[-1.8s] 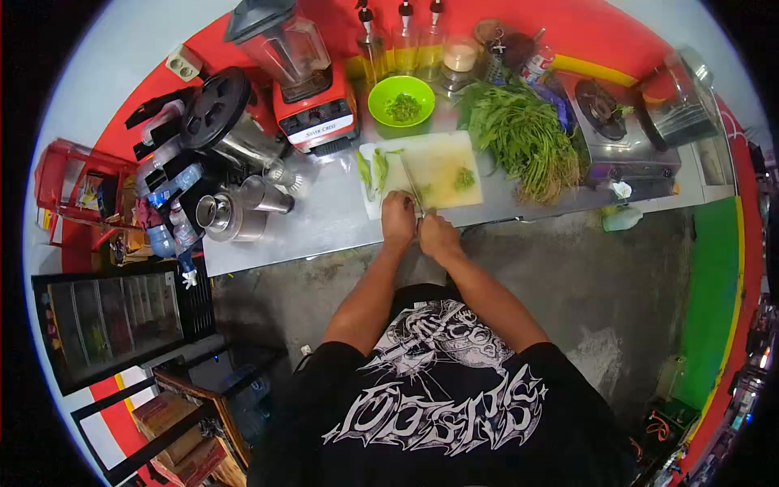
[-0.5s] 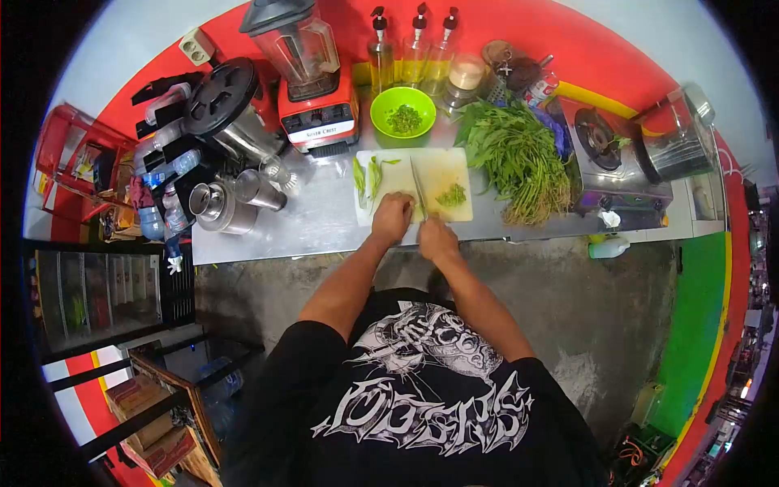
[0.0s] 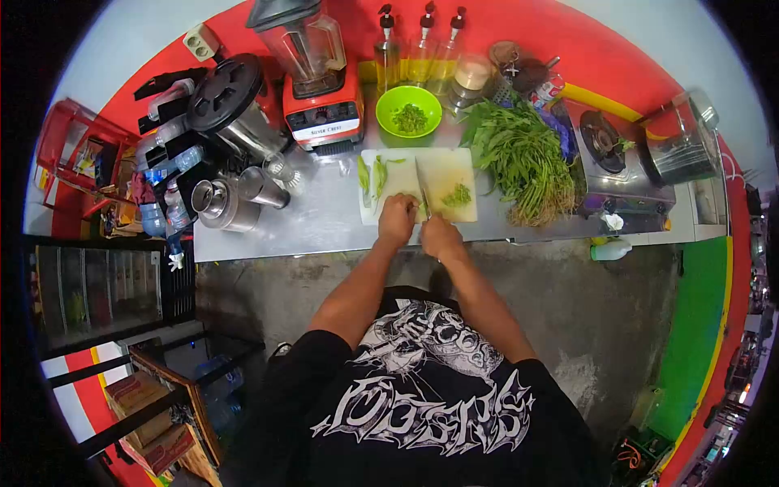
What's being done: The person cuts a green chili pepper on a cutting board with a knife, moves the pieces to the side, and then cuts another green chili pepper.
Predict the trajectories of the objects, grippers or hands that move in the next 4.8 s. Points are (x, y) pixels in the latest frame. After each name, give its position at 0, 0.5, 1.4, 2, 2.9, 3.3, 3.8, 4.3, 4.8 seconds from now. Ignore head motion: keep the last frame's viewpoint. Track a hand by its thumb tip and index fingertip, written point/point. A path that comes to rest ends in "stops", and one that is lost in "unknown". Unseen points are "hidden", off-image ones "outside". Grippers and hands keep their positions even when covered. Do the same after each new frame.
green chili pepper: (414, 202) (412, 203) (411, 205) (408, 208) (403, 208) stops

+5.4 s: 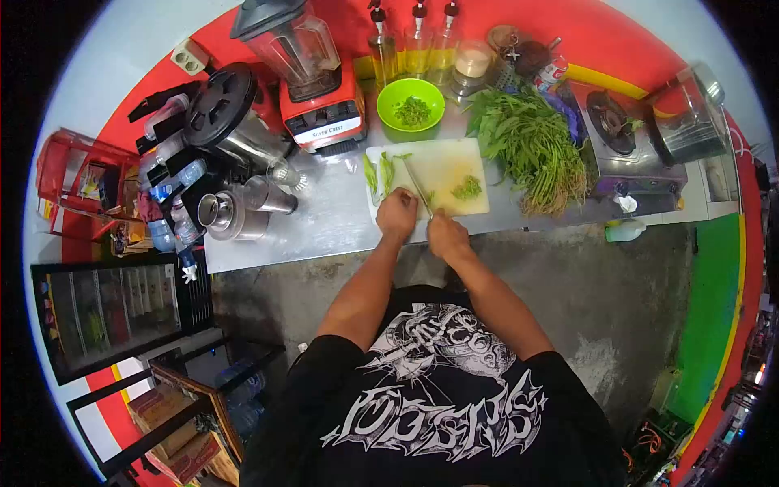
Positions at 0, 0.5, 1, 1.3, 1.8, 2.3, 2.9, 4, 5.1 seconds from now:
kitchen knife: (419, 189) (419, 185) (417, 186) (417, 190) (415, 197) (445, 189) (466, 184) (451, 199) (467, 187)
green chili pepper: (370, 174) (370, 174) (370, 174) (370, 174) (370, 174) (370, 174) (369, 173) (320, 208) (391, 207)
left hand: (414, 194)/(411, 196) (413, 197)/(411, 192) (413, 197)/(411, 193) (413, 197)/(412, 193) (389, 209)/(389, 206) (387, 213)/(388, 210) (374, 192)/(367, 189) (317, 212)/(310, 218) (396, 203)/(394, 198)
right hand: (436, 224)/(440, 219) (437, 218)/(441, 212) (434, 221)/(437, 214) (435, 226)/(437, 220) (428, 229)/(437, 220) (454, 220)/(463, 216) (469, 213)/(480, 217) (455, 226)/(464, 228) (480, 215)/(484, 213)

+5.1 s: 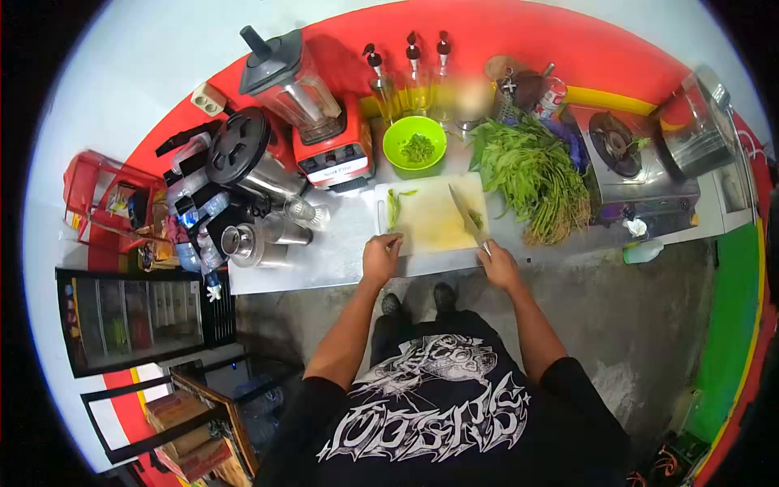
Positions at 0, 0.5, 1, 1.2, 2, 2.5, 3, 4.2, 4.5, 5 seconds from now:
kitchen knife: (469, 222) (446, 220) (436, 218) (434, 216) (429, 214) (429, 214) (429, 216) stops
green chili pepper: (396, 242) (425, 238) (429, 231) (431, 228) (428, 231) (427, 234) (430, 239) (427, 235) stops
left hand: (400, 238)/(398, 234) (431, 241)/(428, 225) (429, 235)/(429, 231) (428, 231)/(428, 227) (426, 234)/(426, 228) (426, 232)/(428, 228) (425, 237)/(427, 233) stops
right hand: (480, 248)/(486, 246) (458, 243)/(465, 240) (441, 244)/(451, 244) (440, 244)/(450, 243) (440, 249)/(446, 241) (441, 246)/(446, 239) (441, 248)/(445, 241) stops

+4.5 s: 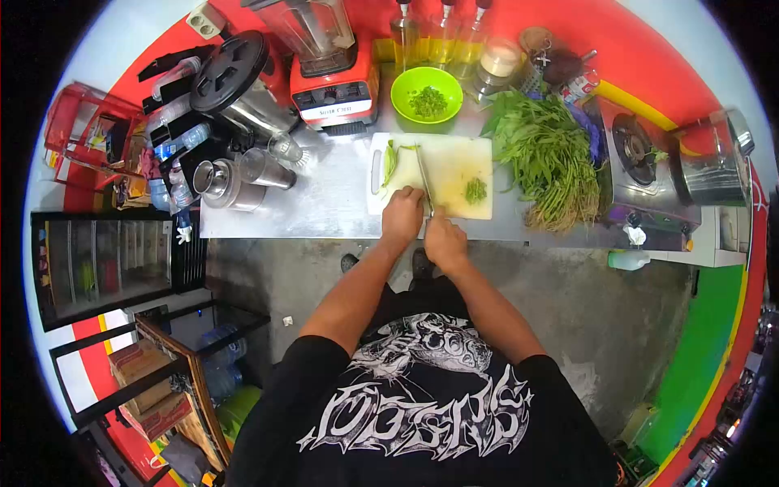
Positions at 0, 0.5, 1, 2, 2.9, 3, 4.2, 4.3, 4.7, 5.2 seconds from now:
kitchen knife: (426, 183) (426, 180) (459, 185) (439, 184) (435, 185) (435, 184) (429, 176) (429, 180) (428, 186) (426, 186)
green chili pepper: (424, 200) (421, 196) (436, 186) (428, 197) (429, 197) (430, 197) (428, 193) (428, 196) (423, 201) (421, 202)
left hand: (420, 198)/(421, 192) (420, 197)/(419, 195) (436, 196)/(440, 190) (426, 203)/(432, 197) (426, 201)/(427, 197) stops
right hand: (433, 222)/(439, 216) (434, 216)/(440, 210) (457, 218)/(469, 217) (447, 219)/(455, 215) (441, 223)/(447, 214) (438, 224)/(447, 218) (442, 213)/(447, 207) (440, 215)/(445, 208) (436, 228)/(442, 220) (434, 232)/(441, 221)

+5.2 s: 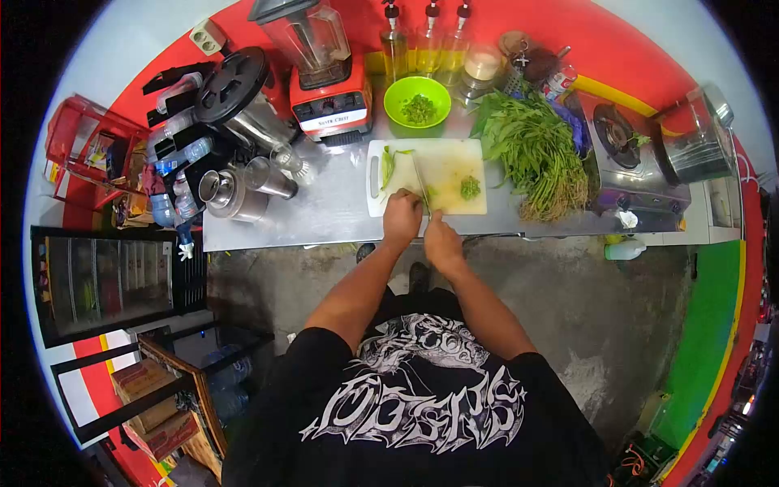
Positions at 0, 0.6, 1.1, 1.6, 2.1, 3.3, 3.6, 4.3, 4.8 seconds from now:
kitchen knife: (422, 186) (419, 183) (419, 187) (452, 181) (444, 182) (434, 186) stops
right hand: (434, 229)/(439, 218) (435, 222)/(439, 209) (432, 227)/(437, 219) (451, 214)/(461, 210) (443, 214)/(454, 211) (442, 224)/(445, 218) (440, 224)/(445, 218) (441, 216)/(445, 210) (435, 226)/(443, 215)

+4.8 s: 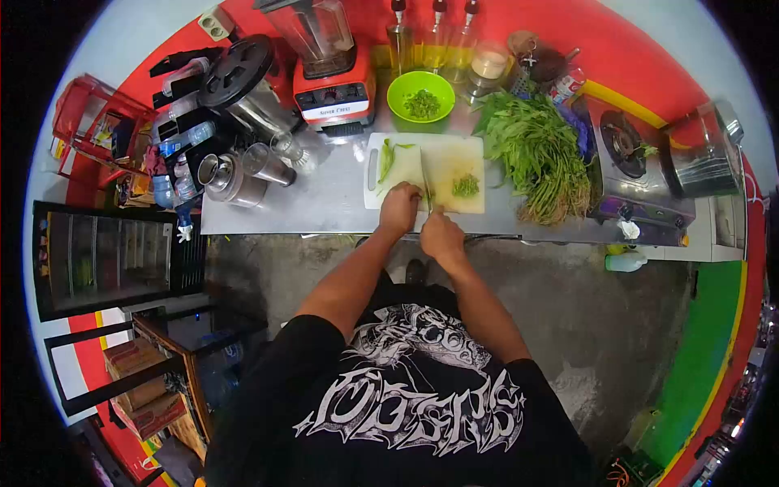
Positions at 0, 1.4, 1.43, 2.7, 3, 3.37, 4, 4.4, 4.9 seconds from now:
kitchen knife: (426, 181) (454, 176) (453, 176) (437, 186) (435, 177) stops
right hand: (430, 222)/(439, 212) (459, 212)/(465, 209) (457, 213)/(464, 209) (443, 227)/(449, 221) (444, 214)/(449, 207) (439, 218)/(445, 210) (438, 221)/(444, 214) (439, 217)/(446, 207) (438, 213)/(445, 206)

